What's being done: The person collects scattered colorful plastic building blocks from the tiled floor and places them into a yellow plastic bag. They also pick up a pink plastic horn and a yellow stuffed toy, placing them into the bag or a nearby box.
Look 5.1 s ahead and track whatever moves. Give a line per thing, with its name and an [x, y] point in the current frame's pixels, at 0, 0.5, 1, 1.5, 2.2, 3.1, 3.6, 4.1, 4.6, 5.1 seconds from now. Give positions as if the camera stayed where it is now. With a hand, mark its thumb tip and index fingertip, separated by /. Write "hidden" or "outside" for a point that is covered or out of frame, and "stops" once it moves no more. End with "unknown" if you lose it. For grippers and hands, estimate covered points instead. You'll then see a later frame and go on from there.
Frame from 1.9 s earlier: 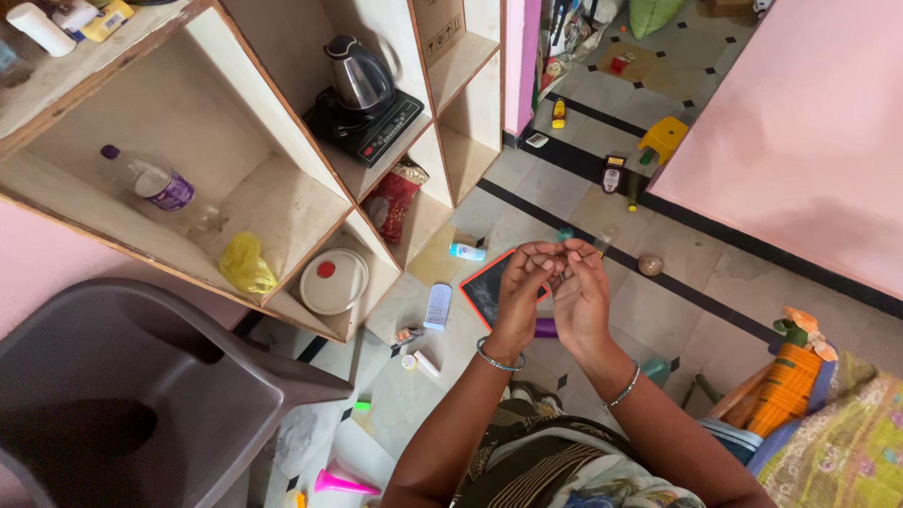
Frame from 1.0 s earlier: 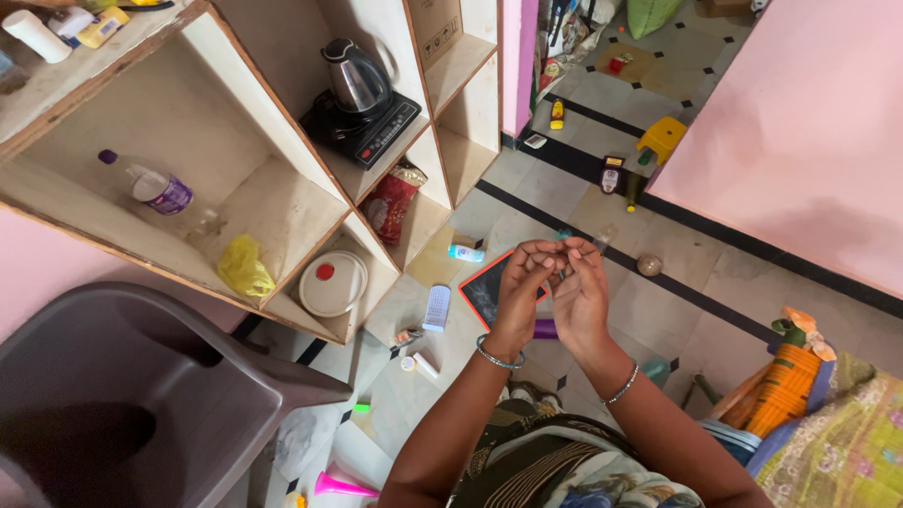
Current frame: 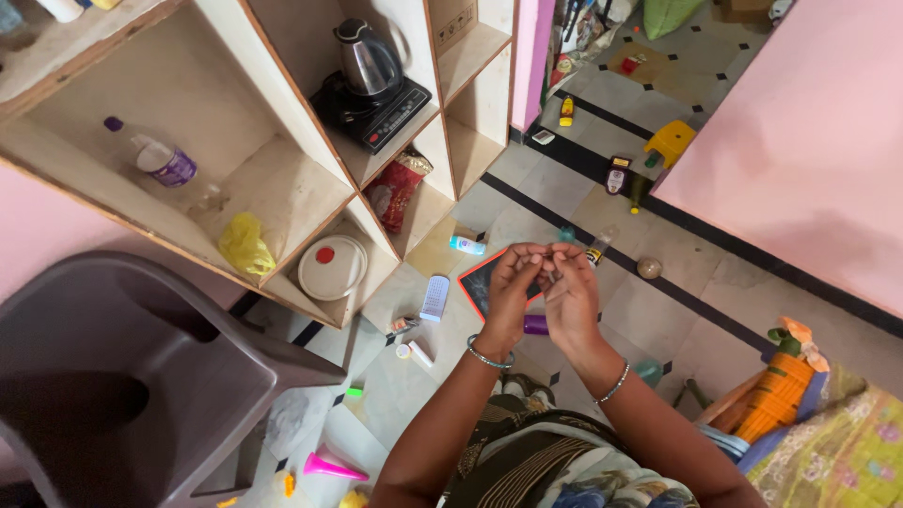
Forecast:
yellow plastic bag: [246, 244] [246, 244] [246, 244] [246, 244] [245, 244] [257, 317] outside outside outside outside
left hand: [538, 257]/[542, 252] [435, 268]/[440, 262] [233, 296]/[237, 286] [238, 296]/[240, 285] [231, 272]/[237, 272] [247, 385]/[250, 383] outside outside outside outside
right hand: [561, 255]/[559, 250] [479, 270]/[477, 261] [393, 276]/[391, 270] [326, 279]/[324, 266] [269, 279]/[265, 265] [275, 324]/[274, 326] outside outside outside outside

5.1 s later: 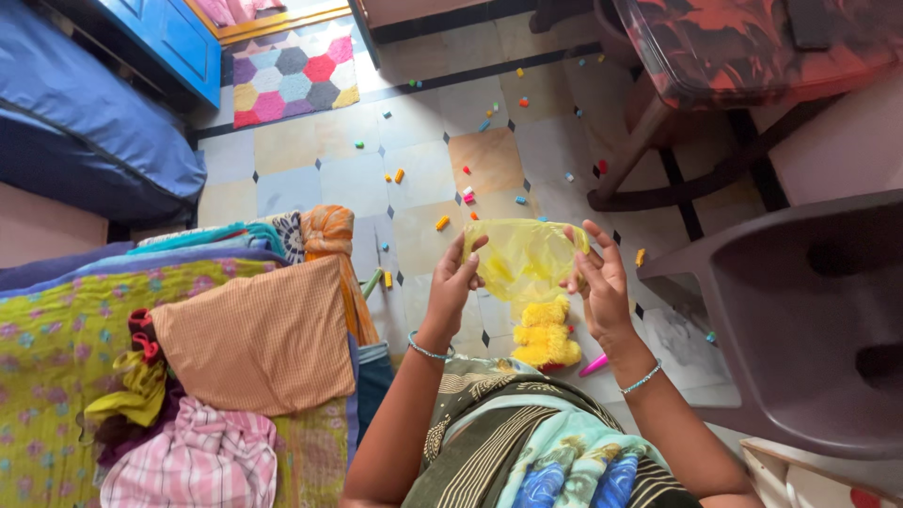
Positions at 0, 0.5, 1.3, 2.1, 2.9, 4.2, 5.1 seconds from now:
yellow plastic bag: [526, 257] [445, 131] outside outside outside outside outside
left hand: [475, 257]/[471, 231] [421, 162]/[411, 124] [336, 41]/[335, 16] outside outside outside outside
right hand: [581, 255]/[584, 226] [500, 142]/[516, 113] [387, 3]/outside outside outside outside [301, 13]/[311, 12]

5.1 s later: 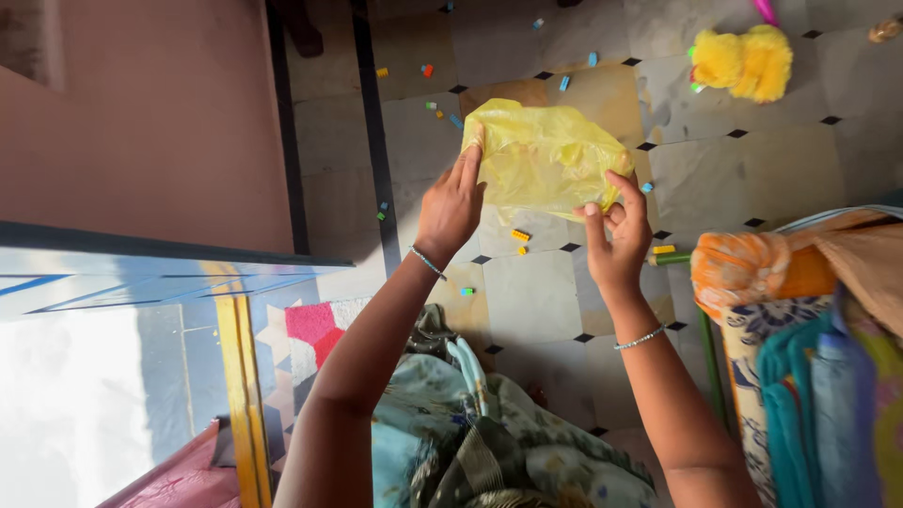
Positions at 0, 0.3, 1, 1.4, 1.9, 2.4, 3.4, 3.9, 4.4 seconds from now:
yellow plastic bag: [545, 159] [483, 185] [436, 207] [449, 195] [463, 203] [460, 197] [450, 200] [482, 208] [518, 201]
green and blue block: [467, 291] [467, 291] [471, 274] [446, 201] [456, 212] [450, 207] hidden hidden hidden
long yellow block: [521, 236] [521, 236] [521, 236] [520, 236] [519, 237] [498, 221] [447, 206] [483, 212] hidden
small yellow block: [522, 250] [522, 250] [522, 250] [514, 242] [504, 232] [493, 220] hidden hidden hidden
light blue block: hidden [427, 255] [427, 255] [427, 255] [427, 255] [427, 255] [479, 228] [503, 229] [528, 229]
left hand: [482, 188]/[475, 143] [450, 207]/[437, 173] [428, 199]/[426, 174] [453, 182]/[459, 164] [455, 196]/[462, 171] [457, 191]/[465, 168] [447, 196]/[460, 172] [474, 208]/[483, 178] [529, 214]/[529, 182]
right hand: [589, 207]/[609, 176] [546, 207]/[559, 192] [472, 275]/[468, 270] [470, 198]/[472, 186] [514, 253]/[523, 230] [497, 226]/[499, 217] [480, 237]/[479, 235] [576, 245]/[588, 234] [584, 265]/[592, 263]

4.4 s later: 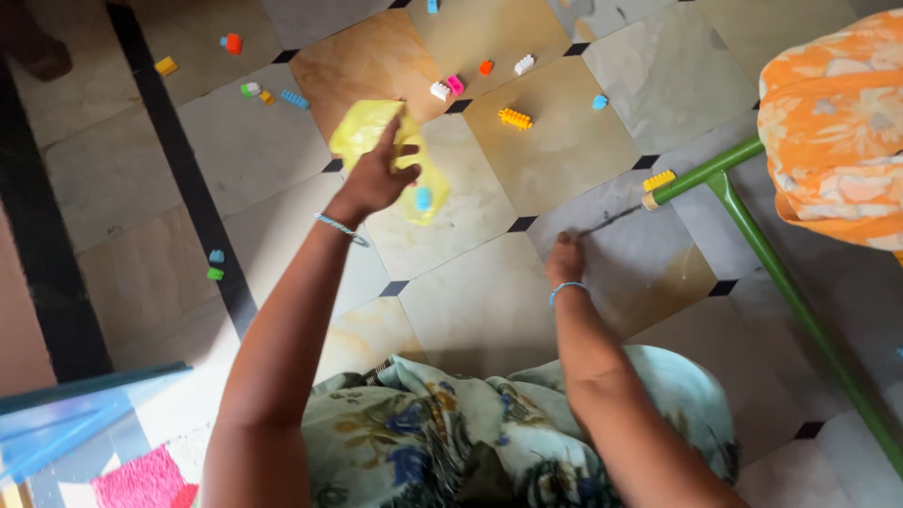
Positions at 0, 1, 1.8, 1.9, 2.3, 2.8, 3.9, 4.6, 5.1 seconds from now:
yellow plastic bag: [388, 155] [542, 176] [554, 212] [572, 228] [584, 248] [622, 256] [715, 296] [705, 301] [718, 300]
light blue block: [423, 199] hidden hidden hidden hidden [624, 277] hidden [718, 311] [725, 310]
small light blue block: [587, 231] [575, 200] hidden hidden hidden hidden hidden hidden hidden
left hand: [414, 172]/[395, 116] [520, 147]/[534, 115] [514, 173]/[523, 176] [543, 183]/[554, 190] [616, 218]/[630, 220] [622, 229]/[636, 225] [726, 308]/[749, 283] [700, 308]/[711, 282] [703, 290]/[708, 264]
right hand: [550, 238]/[561, 232] [567, 204]/[580, 183] [594, 188]/[605, 164] [612, 195]/[622, 173] [737, 294]/[760, 292] [780, 338]/[838, 322] outside/[868, 357] outside/[880, 330] [895, 329]/[880, 326]

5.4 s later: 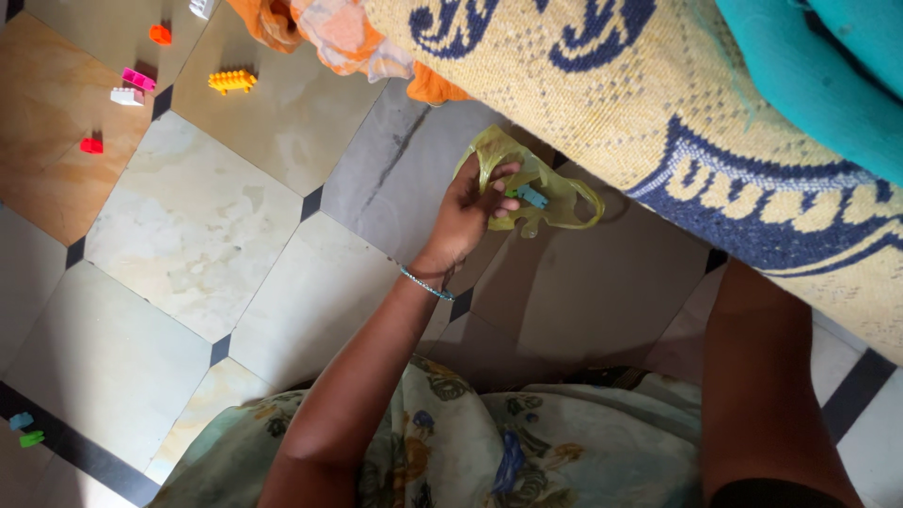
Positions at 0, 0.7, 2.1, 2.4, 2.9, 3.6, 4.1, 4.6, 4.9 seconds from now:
yellow plastic bag: [529, 185] [459, 199] [186, 179] [96, 262] outside [38, 276] [65, 209] [31, 266] [4, 303]
light blue block: [533, 196] [482, 228] hidden hidden hidden hidden hidden hidden hidden
long yellow block: [424, 64] [424, 64] [403, 76] [437, 47] [361, 53] [16, 226] [65, 215] hidden hidden
left hand: [500, 182]/[498, 143] [415, 151]/[417, 135] [146, 158]/[119, 119] [70, 250]/[23, 214] [2, 232]/outside outside [13, 215]/[12, 171] outside outside
right hand: [773, 88]/[762, 88] [555, 79]/[547, 65] [394, 92]/[381, 42] [390, 82]/[387, 28] [348, 85]/[338, 74] [49, 246]/[14, 228] [93, 228]/[57, 214] [254, 138]/[222, 93] [275, 141]/[242, 97]

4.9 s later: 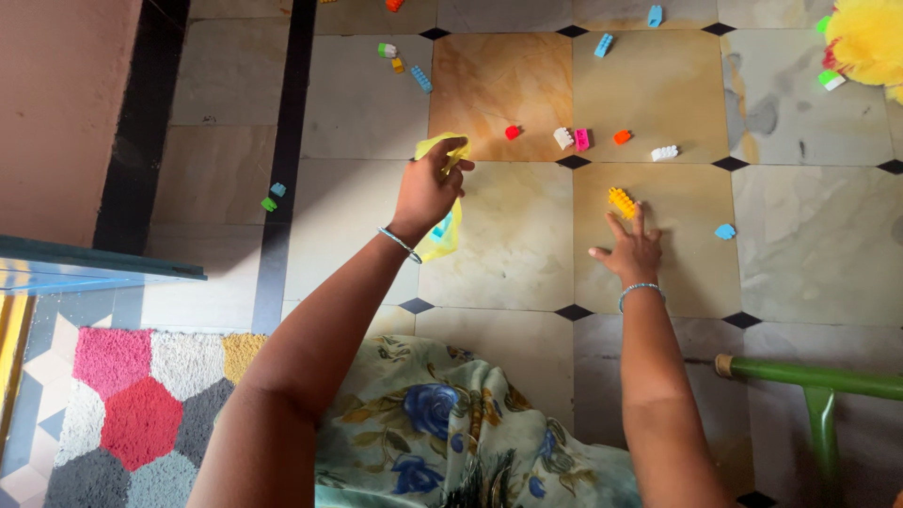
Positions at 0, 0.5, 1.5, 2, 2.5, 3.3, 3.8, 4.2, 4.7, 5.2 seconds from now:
yellow plastic bag: [442, 212] [470, 199] [498, 238] [489, 222] [489, 236] [441, 175] [445, 194] [471, 194] [320, 171] [348, 174]
long yellow block: hidden hidden [505, 247] hidden hidden hidden hidden hidden hidden [333, 185]
long yellow studded block: [622, 203] [600, 236] [484, 229] [487, 222] [482, 231] hidden hidden [448, 201] [398, 185] [344, 167]
small light blue block: [725, 231] [725, 231] [725, 231] [725, 231] [727, 233] [621, 214] [524, 196] hidden hidden hidden
left hand: [456, 168]/[466, 138] [470, 176]/[464, 146] [501, 180]/[518, 180] [493, 179]/[505, 177] [492, 193]/[498, 180] [468, 139]/[482, 130] [496, 150]/[507, 142] [444, 140]/[457, 134] [344, 144]/[356, 130] [295, 160]/[305, 144]
right hand: [594, 253]/[611, 214] [590, 265]/[597, 246] [560, 224]/[565, 201] [638, 276]/[703, 242] [679, 281]/[722, 225] [598, 308]/[602, 305] [520, 203]/[535, 186] [543, 162]/[541, 153] [505, 260]/[532, 224] [496, 206]/[502, 131]

